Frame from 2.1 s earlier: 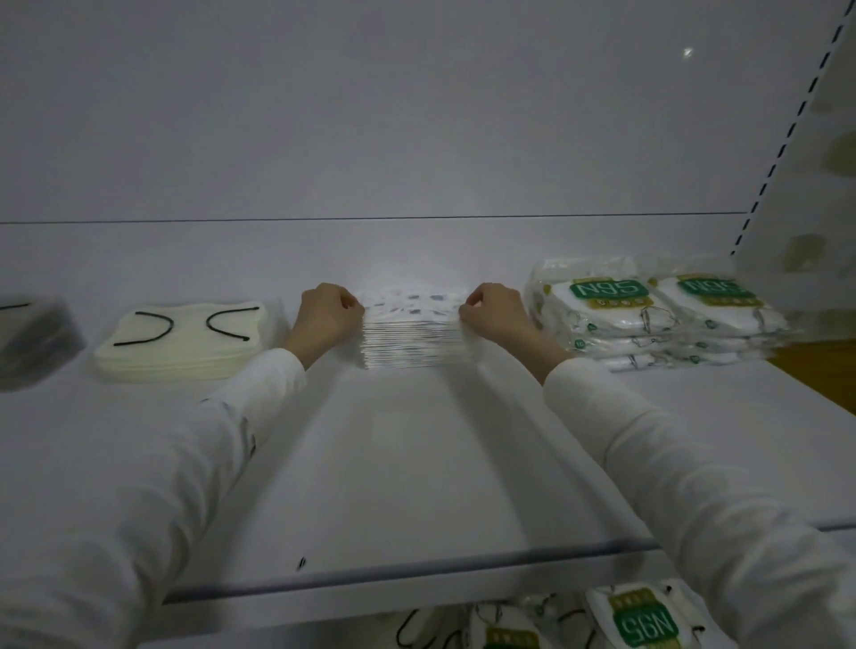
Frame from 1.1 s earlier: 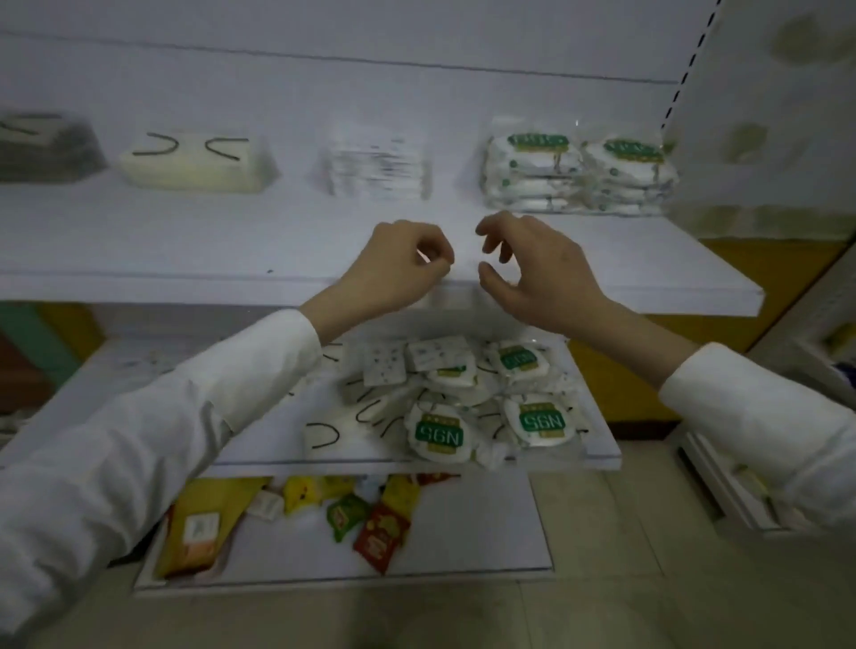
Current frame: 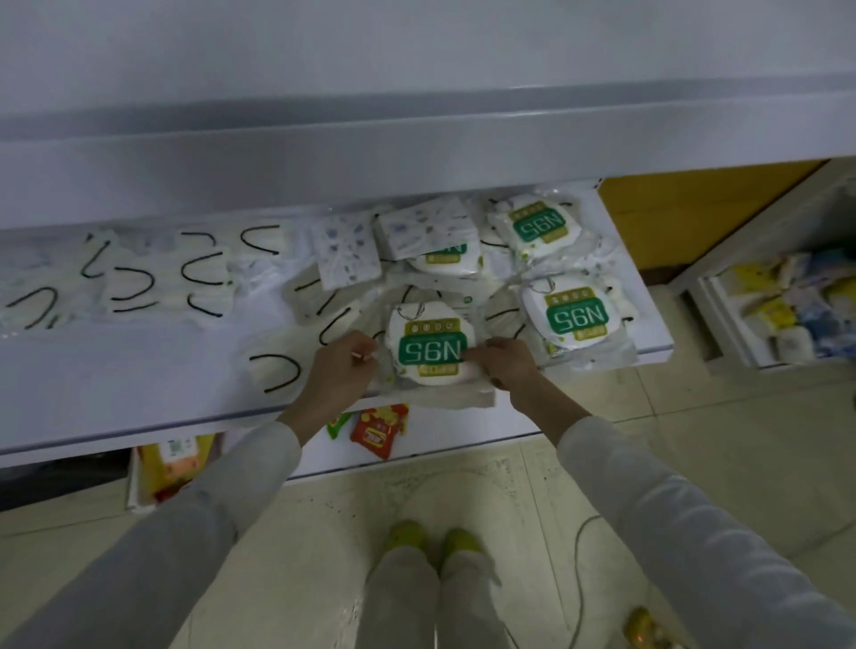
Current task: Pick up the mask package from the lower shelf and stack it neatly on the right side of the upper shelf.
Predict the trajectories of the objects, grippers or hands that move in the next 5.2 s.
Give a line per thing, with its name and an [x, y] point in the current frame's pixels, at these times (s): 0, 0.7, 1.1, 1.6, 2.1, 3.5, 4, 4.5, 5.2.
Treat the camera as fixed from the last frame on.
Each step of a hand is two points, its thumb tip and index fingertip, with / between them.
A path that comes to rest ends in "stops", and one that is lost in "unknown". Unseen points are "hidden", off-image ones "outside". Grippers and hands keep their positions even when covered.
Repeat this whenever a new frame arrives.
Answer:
N95 mask package: [431, 345] [458, 371] [432, 309] [445, 335] [441, 341] hidden hidden hidden hidden
N95 mask package: [575, 314] [575, 314] [575, 314] [577, 314] [581, 303] [464, 316] [453, 309] [448, 320] hidden
N95 mask package: [538, 225] [538, 225] [538, 225] [538, 225] [538, 225] [538, 225] [550, 238] [555, 229] [495, 315]
left hand: [370, 357]/[374, 348] [475, 340]/[474, 303] [414, 294]/[412, 284] [440, 339]/[440, 317] [434, 345]/[434, 327] [479, 309]/[452, 288] [450, 316]/[433, 287] [448, 328]/[419, 302] [399, 297]/[429, 299]
right hand: [461, 354]/[469, 351] [449, 307]/[452, 282] [503, 330]/[485, 319] [568, 344]/[578, 370] [631, 310]/[624, 310] [492, 299]/[506, 285] [541, 256]/[550, 268] [600, 231]/[605, 230] [506, 233]/[498, 232]

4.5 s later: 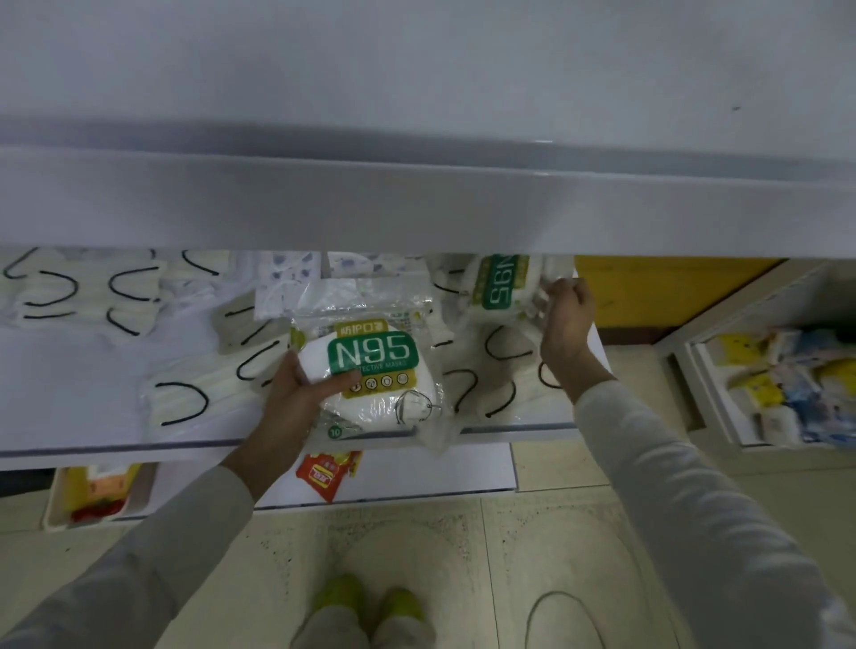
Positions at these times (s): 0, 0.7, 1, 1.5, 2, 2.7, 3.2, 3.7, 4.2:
N95 mask package: [370, 368] hidden hidden hidden hidden outside outside outside outside
N95 mask package: [502, 282] [395, 376] [287, 403] outside hidden hidden outside outside outside
left hand: [358, 379]/[337, 345] [283, 343]/[333, 347] [256, 413]/[284, 372] unknown
right hand: [548, 290]/[551, 289] [413, 286]/[406, 283] [312, 275]/[328, 239] outside/[79, 391] unknown

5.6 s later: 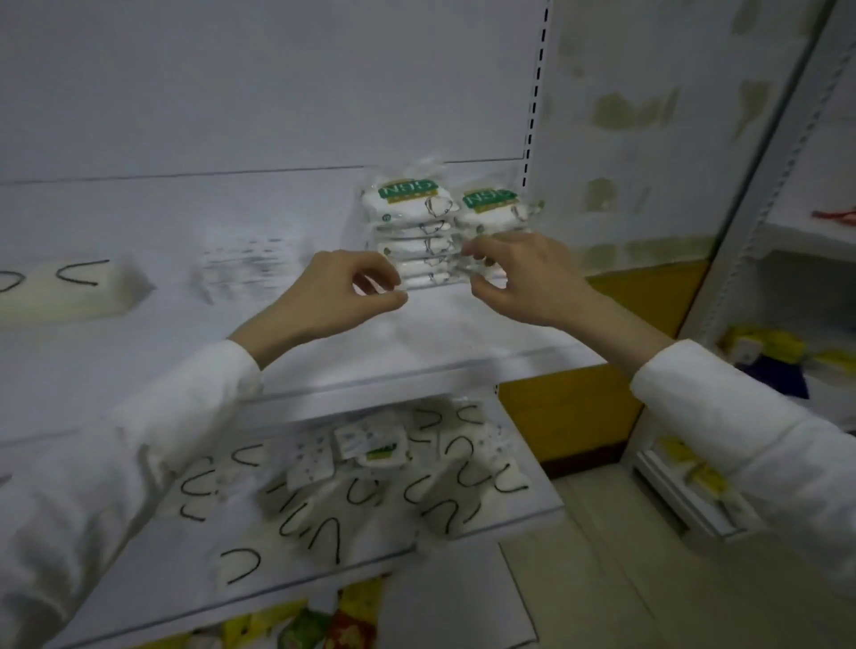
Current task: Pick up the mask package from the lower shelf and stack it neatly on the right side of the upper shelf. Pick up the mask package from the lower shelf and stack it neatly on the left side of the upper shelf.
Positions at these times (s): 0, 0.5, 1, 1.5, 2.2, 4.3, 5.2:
gray mask packet with black loops: [455, 495] [455, 495] [455, 495] [454, 494] [459, 482] [237, 577] [329, 503]
gray mask packet with black loops: [341, 519] [341, 519] [341, 519] [341, 519] [341, 519] [344, 517] [368, 489]
left hand: [406, 291]/[403, 284] [395, 484]/[404, 477] [411, 540]/[418, 539] [412, 540]/[414, 538] [404, 526]/[410, 514] [228, 579]/[227, 570] [337, 497]/[327, 485]
right hand: [472, 268]/[463, 246] [476, 466]/[466, 462] [484, 526]/[476, 529] [450, 526]/[449, 531] [457, 497]/[475, 509] [350, 510]/[359, 515] [361, 506]/[377, 491]

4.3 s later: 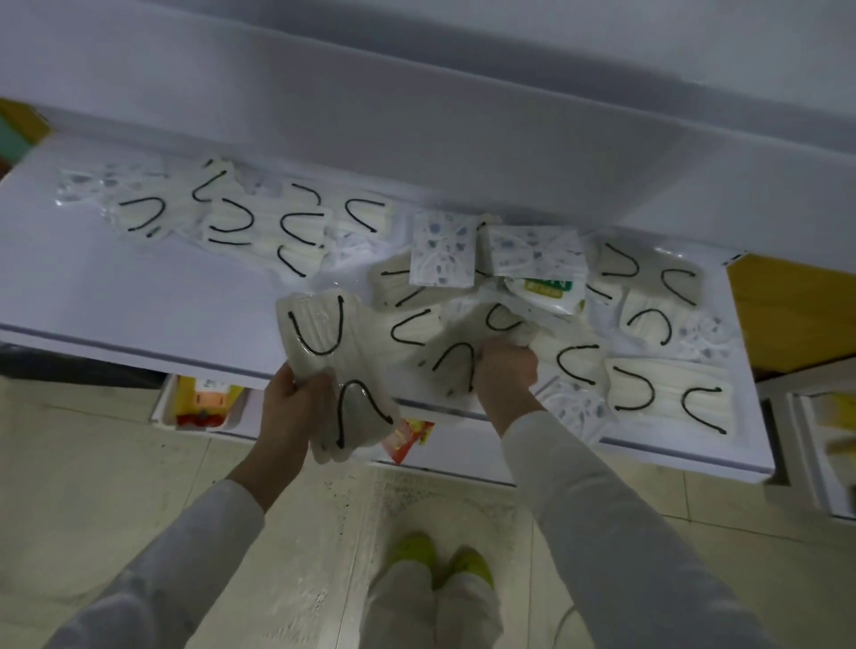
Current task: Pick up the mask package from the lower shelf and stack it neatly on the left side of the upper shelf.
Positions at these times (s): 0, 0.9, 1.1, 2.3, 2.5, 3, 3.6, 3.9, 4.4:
gray mask packet with black loops: [337, 371] [502, 357] [574, 376] outside outside hidden hidden hidden outside
gray mask packet with black loops: [471, 348] [532, 352] [593, 348] hidden hidden hidden hidden hidden hidden
left hand: [328, 375]/[327, 361] [526, 366]/[509, 335] [628, 390]/[594, 347] outside outside unknown
right hand: [487, 347]/[492, 355] [569, 404]/[578, 374] [654, 426]/[660, 390] outside outside unknown

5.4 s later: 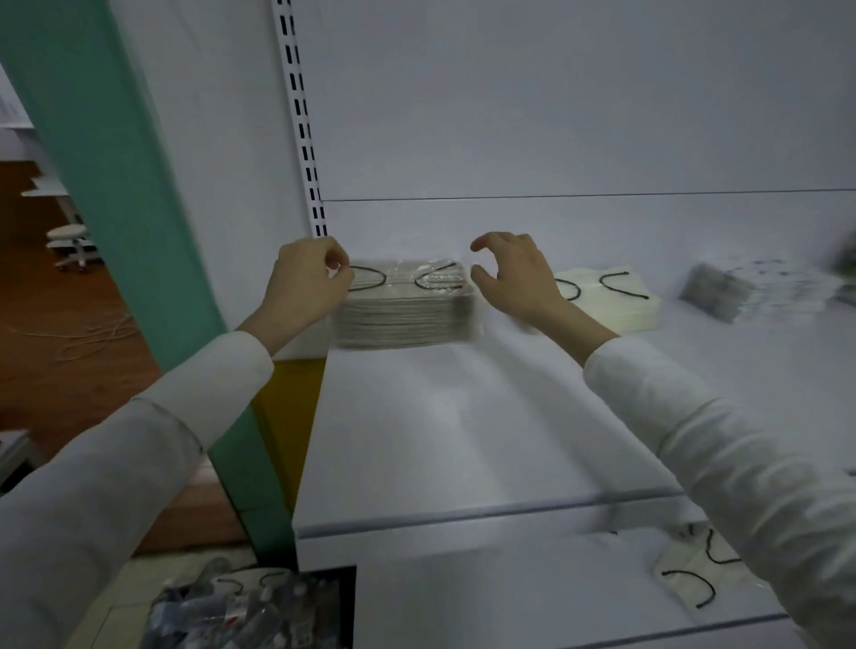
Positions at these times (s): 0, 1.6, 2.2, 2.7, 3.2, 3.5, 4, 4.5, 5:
cream mask packet with black loops: hidden [565, 505] [569, 523] [572, 539] [545, 598] [541, 593] [440, 583] [446, 589] hidden
cream mask packet with black loops: hidden [498, 505] [498, 505] [498, 505] [498, 505] [498, 505] [491, 502] [499, 506] [507, 576]
left hand: [343, 266]/[345, 264] [487, 624]/[493, 622] [498, 628]/[513, 623] [505, 621]/[520, 620] [537, 591]/[531, 581] [532, 590]/[523, 577] [432, 576]/[425, 566] [439, 582]/[426, 570] [476, 552]/[481, 554]
right hand: [476, 265]/[476, 246] [585, 583]/[573, 579] unknown

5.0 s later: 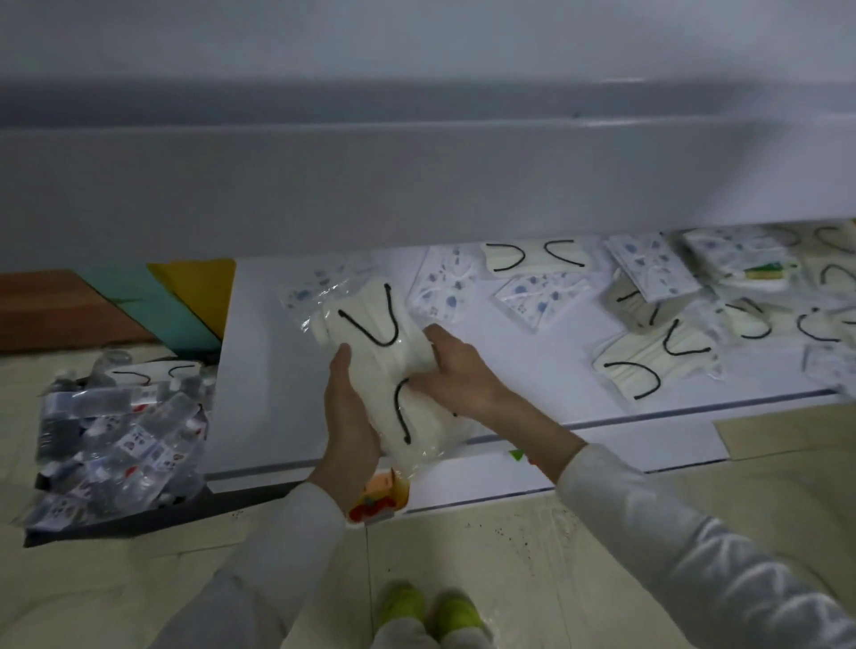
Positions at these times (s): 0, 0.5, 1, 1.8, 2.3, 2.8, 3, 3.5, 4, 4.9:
cream mask packet with black loops: [391, 368] [451, 385] [452, 396] hidden hidden hidden hidden hidden hidden hidden
cream mask packet with black loops: [655, 359] [662, 355] [661, 354] [478, 393] [626, 531] outside outside outside outside outside
left hand: [352, 339]/[370, 343] [453, 377]/[432, 360] [452, 392]/[433, 373] [467, 369]/[447, 359] outside/[322, 515] unknown
right hand: [406, 375]/[413, 352] [654, 371]/[677, 386] [639, 373]/[643, 380] [523, 404]/[533, 337] [816, 538]/outside unknown

